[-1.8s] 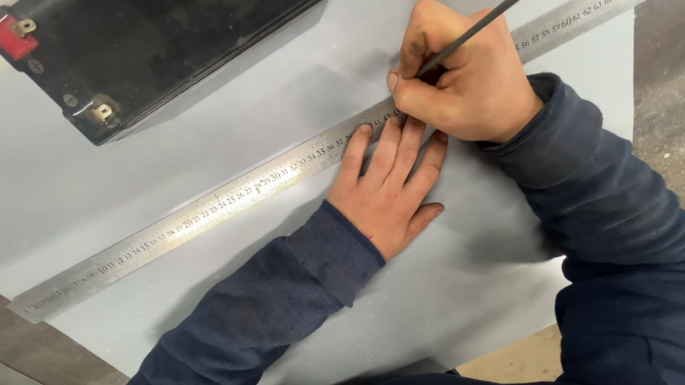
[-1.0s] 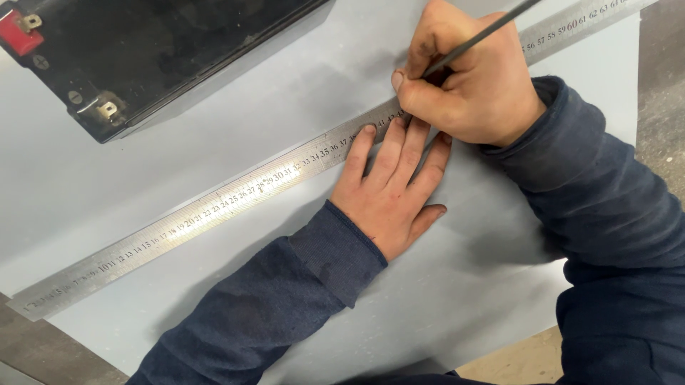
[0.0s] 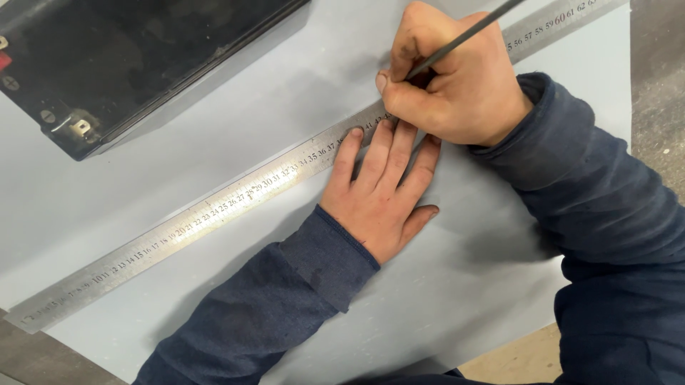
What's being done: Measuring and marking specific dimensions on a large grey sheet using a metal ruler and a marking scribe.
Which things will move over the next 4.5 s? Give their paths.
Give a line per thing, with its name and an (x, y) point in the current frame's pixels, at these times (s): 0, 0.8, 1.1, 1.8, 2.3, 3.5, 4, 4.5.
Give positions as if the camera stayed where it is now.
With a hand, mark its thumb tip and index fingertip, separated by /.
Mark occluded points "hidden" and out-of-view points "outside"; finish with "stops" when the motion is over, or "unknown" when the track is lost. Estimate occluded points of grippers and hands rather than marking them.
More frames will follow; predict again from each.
long steel ruler: (304, 161) (428, 190) (455, 263) (388, 303) stops
thin metal scribe: (458, 41) (620, 97) (577, 195) (673, 367) (684, 331) hidden (592, 260) (546, 373)
left hand: (434, 206)/(431, 138) (264, 225)/(199, 167) (254, 327)/(205, 290) outside outside outside outside outside
right hand: (384, 75)/(415, 79) (567, 36)/(555, 18) (548, 191)/(565, 141) (630, 330)/(648, 280) (641, 312)/(642, 260) unknown

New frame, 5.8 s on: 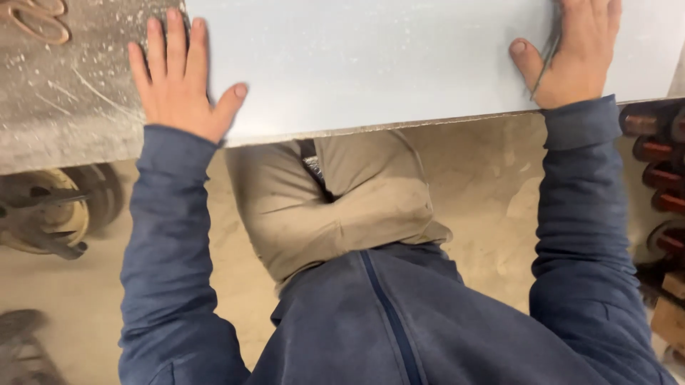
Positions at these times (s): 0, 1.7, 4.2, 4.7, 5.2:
long steel ruler: hidden (357, 106) (368, 118) (369, 114) (375, 114)
thin metal scribe: (549, 51) hidden hidden hidden (493, 154)
left hand: (245, 85)/(196, 22) (192, 144)/(197, 122) (232, 136)/(236, 123) (230, 139)/(234, 127) (231, 142)/(235, 131)

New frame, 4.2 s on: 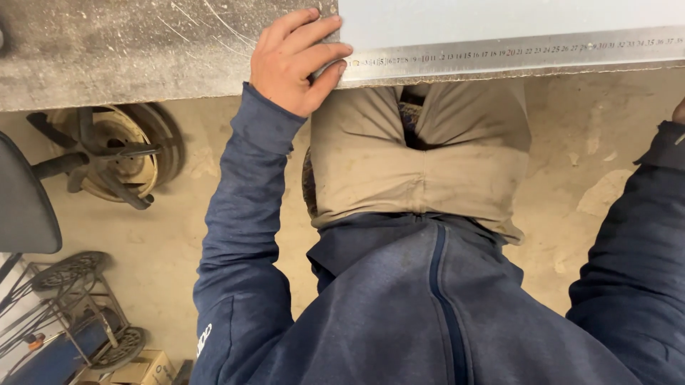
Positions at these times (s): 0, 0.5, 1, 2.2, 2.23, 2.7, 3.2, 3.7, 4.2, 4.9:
long steel ruler: (512, 56) (511, 51) (498, 58) (415, 101) (412, 100) (416, 105) (417, 87) (431, 65) (429, 59) (428, 57)
thin metal scribe: hidden hidden (642, 121) (496, 130) (489, 127) (512, 143) (480, 112) (458, 117) (419, 125) (418, 130)
left hand: (333, 65)/(342, 48) (328, 69)/(337, 54) (327, 73)/(336, 60) (377, 100)/(393, 90) (377, 101)/(392, 91) (376, 98)/(398, 89) (369, 87)/(398, 76) (363, 91)/(390, 75) stops

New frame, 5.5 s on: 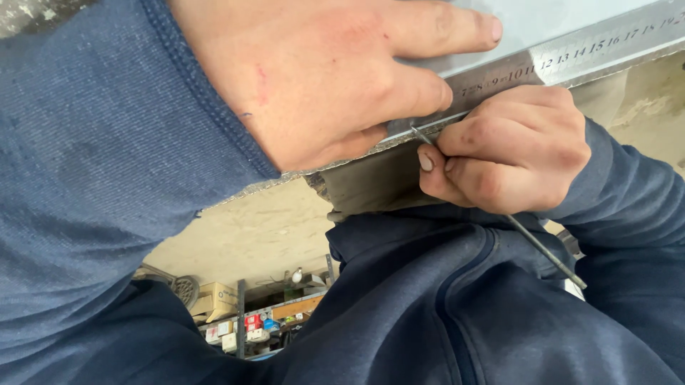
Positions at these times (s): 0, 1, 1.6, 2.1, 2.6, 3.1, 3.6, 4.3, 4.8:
long steel ruler: (541, 64) (535, 71) (543, 84) (544, 82) (554, 79) (556, 75) (550, 78) (554, 86) (562, 87)
thin metal scribe: (507, 216) (505, 216) (516, 218) (517, 217) (525, 215) (520, 216) (518, 217) (515, 220) (522, 220)
left hand: (398, 133)/(428, 99) (389, 141)/(420, 100) (379, 135)/(419, 99) (390, 137)/(414, 102) (377, 134)/(425, 99) (379, 137)/(425, 100) (382, 137)/(431, 103) (385, 133)/(428, 106) (379, 132)/(437, 102)
right hand: (426, 143)/(461, 161) (427, 149)/(469, 168) (423, 151)/(471, 172) (423, 146)/(471, 168) (430, 146)/(479, 171) (430, 143)/(479, 169) (427, 145)/(475, 171) stops

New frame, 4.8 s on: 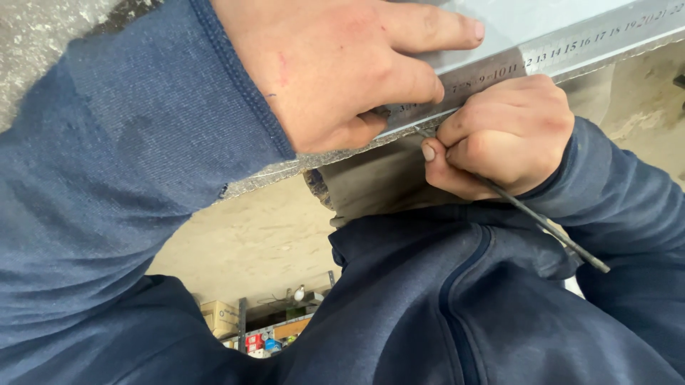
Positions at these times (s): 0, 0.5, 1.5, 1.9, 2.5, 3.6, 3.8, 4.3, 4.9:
long steel ruler: (533, 60) (525, 60) (540, 58) (613, 85) (467, 16) stops
thin metal scribe: (513, 200) (507, 198) (537, 195) (583, 182) outside (421, 284) outside outside outside
yellow-green folded strip: hidden hidden hidden hidden hidden outside outside outside (147, 339)
left hand: (379, 122)/(432, 93) (381, 121)/(427, 91) (374, 122)/(421, 98) (356, 137)/(415, 109) (232, 168)/(202, 140) outside (203, 378)/outside (316, 345)/(243, 339) (199, 255)/(191, 219)
right hand: (425, 138)/(468, 158) (422, 134)/(466, 155) (431, 141)/(481, 149) (438, 154)/(488, 156) (487, 138)/(528, 139) (438, 203)/(403, 186) (355, 283)/(327, 207) (298, 353)/(288, 314) outside

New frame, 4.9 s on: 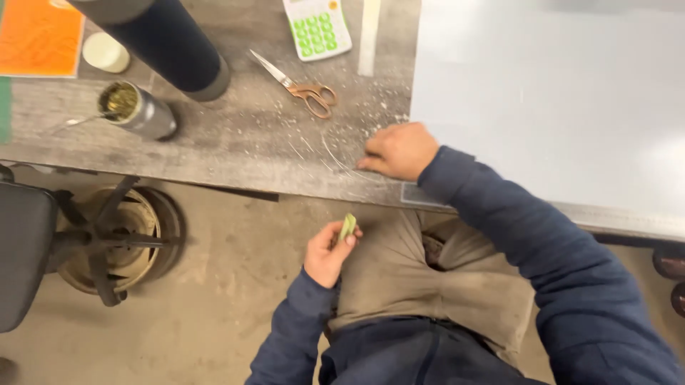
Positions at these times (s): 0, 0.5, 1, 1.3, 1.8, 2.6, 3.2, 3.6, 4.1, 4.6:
short steel ruler: (369, 35) (339, 31) (336, 86) (319, 106) (276, 162) (473, 197) (475, 197) (475, 198) (468, 196) (466, 195)
yellow-green folded strip: (346, 230) (327, 215) (319, 220) (291, 225) (232, 242) (396, 192) (407, 213) stops
left hand: (350, 235)/(353, 225) (338, 225)/(338, 213) (321, 230)/(329, 229) (303, 231)/(308, 236) (251, 245)/(256, 234) (391, 210)/(397, 190) (399, 207)/(416, 202) (397, 208)/(414, 203) stops
right hand: (363, 155)/(378, 147) (340, 117)/(335, 89) (350, 130)/(327, 108) (320, 151)/(301, 136) (273, 221)/(259, 211) (407, 205)/(410, 184) (420, 202)/(413, 190) (420, 199)/(416, 195) (415, 200)/(409, 189) (417, 201)/(409, 189)

